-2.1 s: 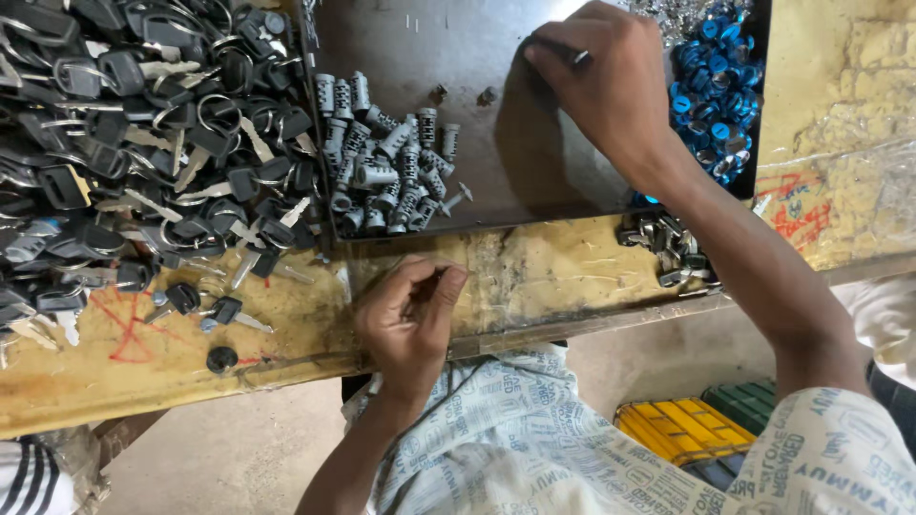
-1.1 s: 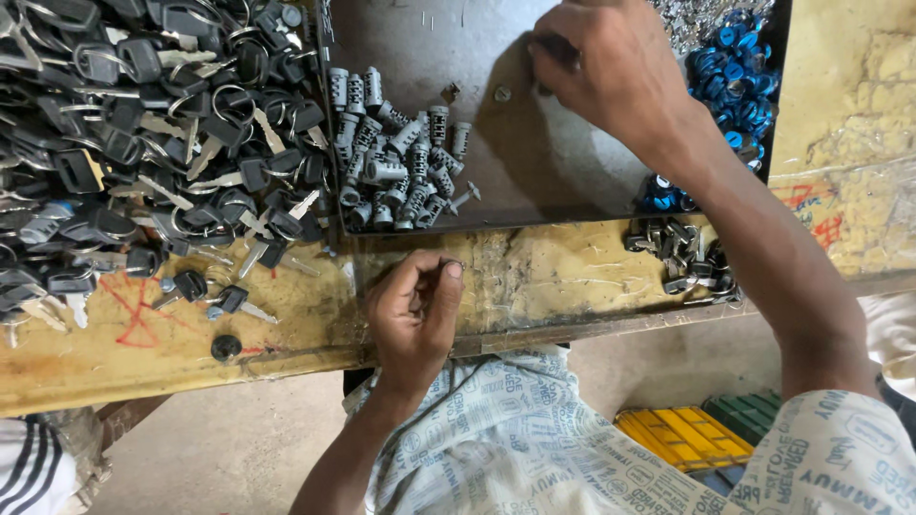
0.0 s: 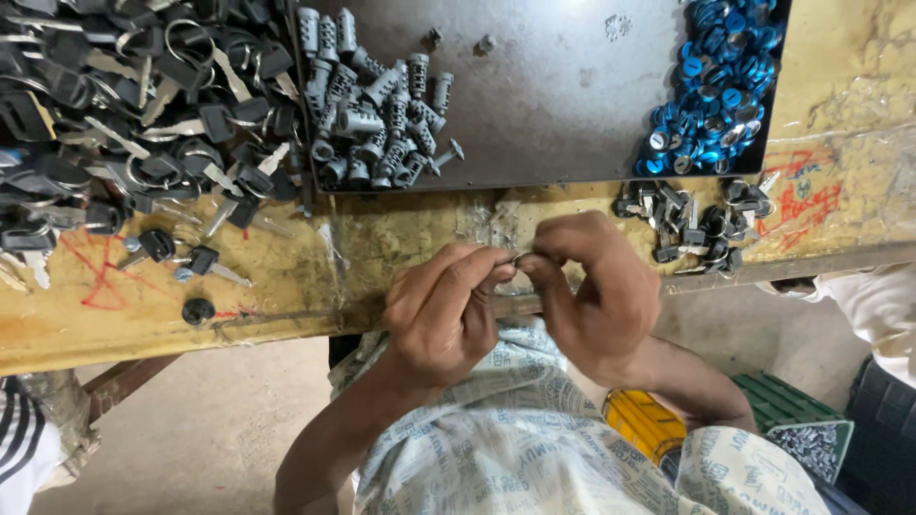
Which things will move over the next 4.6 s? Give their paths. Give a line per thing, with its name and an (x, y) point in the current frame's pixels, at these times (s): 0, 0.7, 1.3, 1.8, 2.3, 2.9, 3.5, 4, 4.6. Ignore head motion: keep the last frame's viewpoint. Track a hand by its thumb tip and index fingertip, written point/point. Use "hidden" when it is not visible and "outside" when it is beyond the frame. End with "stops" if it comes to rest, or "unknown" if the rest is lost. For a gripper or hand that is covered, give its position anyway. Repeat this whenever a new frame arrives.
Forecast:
grey lock cylinder: hidden hidden hidden hidden hidden hidden hidden (500, 110) (521, 261)
left hand: (500, 255)/(500, 248) (444, 236)/(449, 236) (429, 238)/(438, 237) (437, 232)/(444, 234) (465, 248)/(482, 239) (467, 259)/(481, 248) (454, 253)/(461, 265) (429, 240)/(442, 247) (490, 252)/(500, 267)
right hand: (521, 246)/(546, 230) outside outside outside (491, 260)/(507, 255) (497, 250)/(509, 238) (496, 167)/(490, 180) (504, 127)/(499, 85) (519, 268)/(525, 232)

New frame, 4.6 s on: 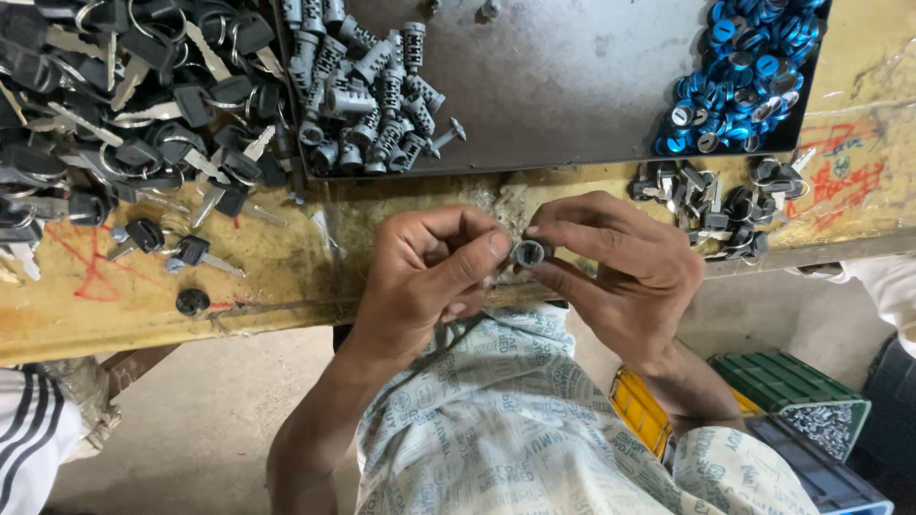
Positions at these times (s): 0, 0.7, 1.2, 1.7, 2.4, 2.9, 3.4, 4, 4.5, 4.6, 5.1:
grey lock cylinder: (530, 253) (537, 250) (530, 250) (513, 249) (461, 233) (470, 232) (468, 228) (488, 233) (489, 221) (489, 218) (512, 234)
blue lock cap: hidden hidden hidden hidden hidden hidden (610, 63) (561, 173) (579, 93) (577, 92) (524, 226)
left hand: (496, 245)/(507, 260) (511, 237)/(516, 247) (510, 245)/(508, 253) (506, 240)/(491, 231) (460, 223)/(455, 224) (476, 235)/(467, 229) (477, 232)/(464, 226) (488, 229)/(490, 230) (488, 222)/(487, 220) (484, 215)/(490, 218) (514, 243)/(510, 236)
right hand: (527, 259)/(535, 222) (580, 250)/(542, 222) (555, 246)/(535, 222) (538, 250)/(516, 223) (735, 43)/(758, 12) (696, 49)/(698, 34) (693, 64)/(684, 43) (574, 174)/(579, 168) (604, 101)/(597, 73) (613, 107)/(586, 78) (530, 239)/(538, 220)

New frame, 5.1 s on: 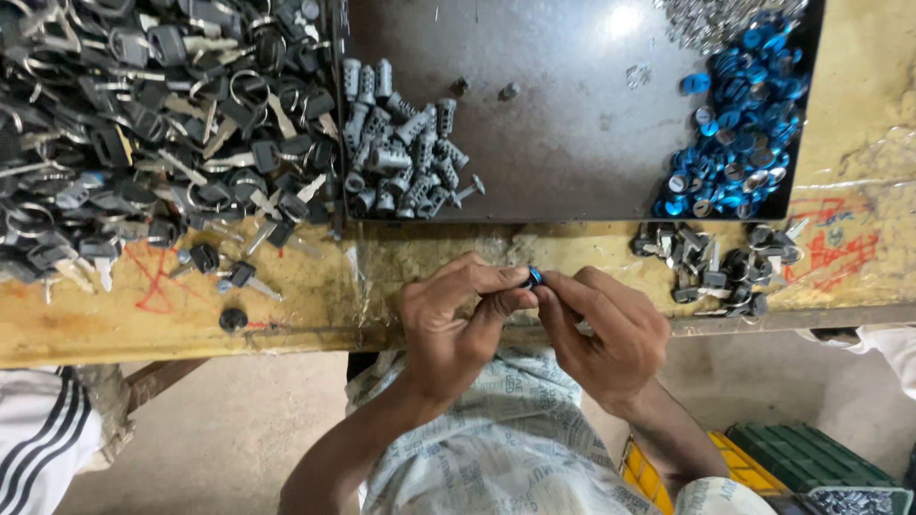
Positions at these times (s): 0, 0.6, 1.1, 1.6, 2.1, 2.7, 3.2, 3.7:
grey lock cylinder: (522, 283) (498, 274) (478, 267) (470, 268) (468, 284) (482, 292) (502, 274) (496, 264)
blue lock cap: (534, 276) (505, 268) (483, 261) (474, 264) (473, 282) (488, 290) (499, 280) (511, 269)
black-headed keys on ring: hidden hidden hidden (654, 279) (649, 269) (570, 268) (525, 267) (530, 274)
left hand: (524, 291)/(521, 284) (548, 342)/(553, 340) (481, 261)/(486, 249) (475, 265)/(475, 249) (474, 283)/(479, 265) (487, 295)/(493, 274) (489, 285)/(500, 270) (483, 273)/(482, 259)
right hand: (539, 288)/(547, 272) (533, 343)/(551, 325) (691, 251)/(711, 235) (658, 266)/(672, 249) (668, 275)/(653, 259) (530, 298)/(523, 294) (557, 253)/(551, 232) (673, 39)/(684, 34)

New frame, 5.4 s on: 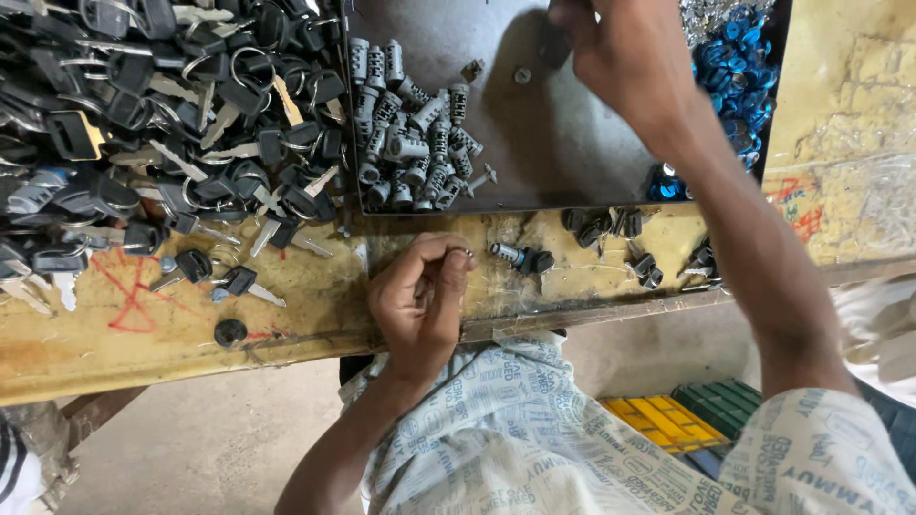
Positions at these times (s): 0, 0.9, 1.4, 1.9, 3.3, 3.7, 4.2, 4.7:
left hand: (457, 257)/(466, 254) (509, 261)/(506, 261) (486, 255)/(489, 268) (475, 247)/(470, 250) (496, 265)/(507, 261) (483, 278)/(493, 277) (463, 253)/(472, 262) (466, 256)/(481, 264)

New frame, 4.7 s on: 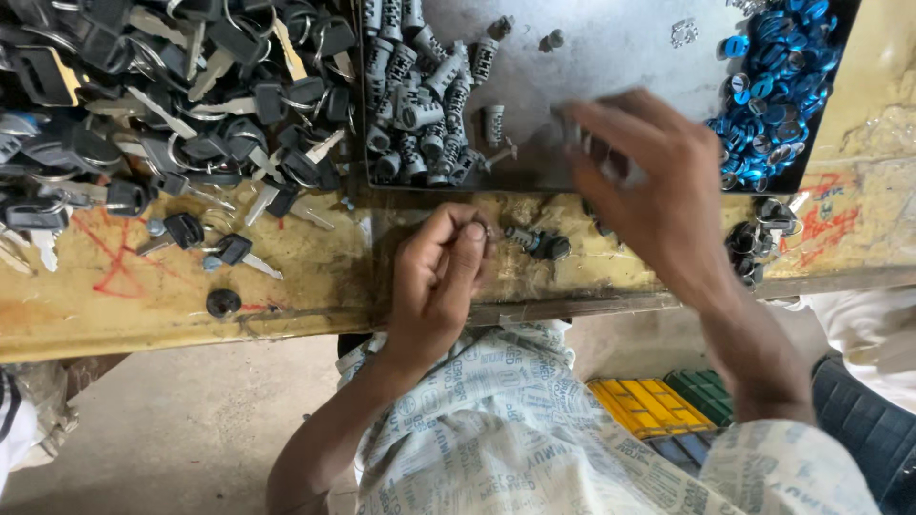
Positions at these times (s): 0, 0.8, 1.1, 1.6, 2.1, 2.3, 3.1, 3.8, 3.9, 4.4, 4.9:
grey lock cylinder: (572, 133) (536, 246) (534, 249) (537, 277) (470, 234) (476, 234) (502, 252) (540, 270) (532, 293) (510, 273) (489, 253)
blue lock cap: hidden hidden hidden hidden (727, 51) (638, 105) (594, 120) (553, 271) (546, 293) (519, 270) (493, 248)
left hand: (478, 234)/(492, 244) (522, 244)/(523, 255) (514, 252)/(511, 265) (543, 286)/(535, 270) (472, 232)/(472, 224) (475, 234)/(476, 226) (494, 246)/(497, 245) (531, 274)/(537, 263) (529, 290)/(534, 290) (523, 319)/(530, 304) (494, 253)/(502, 243)
right hand: (568, 154)/(560, 114) (540, 255)/(551, 225) (540, 262)/(554, 234) (527, 291)/(565, 276) (724, 68)/(739, 50) (635, 115)/(663, 101) (584, 119)/(616, 129) (564, 278)/(576, 268) (551, 293)/(565, 279) (508, 323)/(531, 306) (538, 265)/(557, 205)

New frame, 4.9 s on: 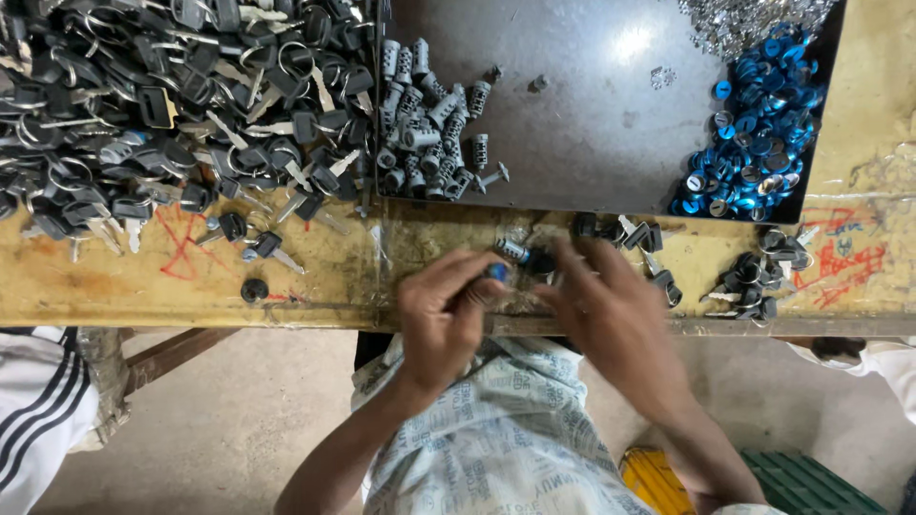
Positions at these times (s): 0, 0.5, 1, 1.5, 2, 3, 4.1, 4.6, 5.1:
grey lock cylinder: (511, 249) (506, 264) (506, 234) (499, 225) (487, 252) hidden hidden hidden hidden
blue lock cap: (525, 256) (525, 263) (506, 225) (498, 239) (488, 257) hidden hidden hidden hidden
black-headed keys on ring: (542, 262) (548, 263) (528, 240) (493, 265) (483, 271) hidden hidden hidden hidden
grey lock cylinder: (492, 275) (466, 263) (458, 261) (474, 286) hidden hidden hidden hidden hidden
blue lock cap: (497, 270) (470, 261) (462, 257) (480, 285) hidden hidden hidden hidden hidden
left hand: (496, 274)/(506, 267) (466, 268)/(480, 256) (460, 262)/(472, 244) (482, 288)/(488, 269) (471, 277)/(487, 273) (466, 270)/(480, 298) (454, 252)/(469, 273) (478, 280)/(492, 292) (476, 255)/(478, 255)
right hand: (541, 290)/(559, 235) (565, 279)/(564, 262) (539, 246)/(546, 232) (499, 281)/(509, 275) (483, 282)/(489, 278) (721, 81)/(721, 66) (646, 109)/(649, 97) (519, 275)/(514, 267) outside

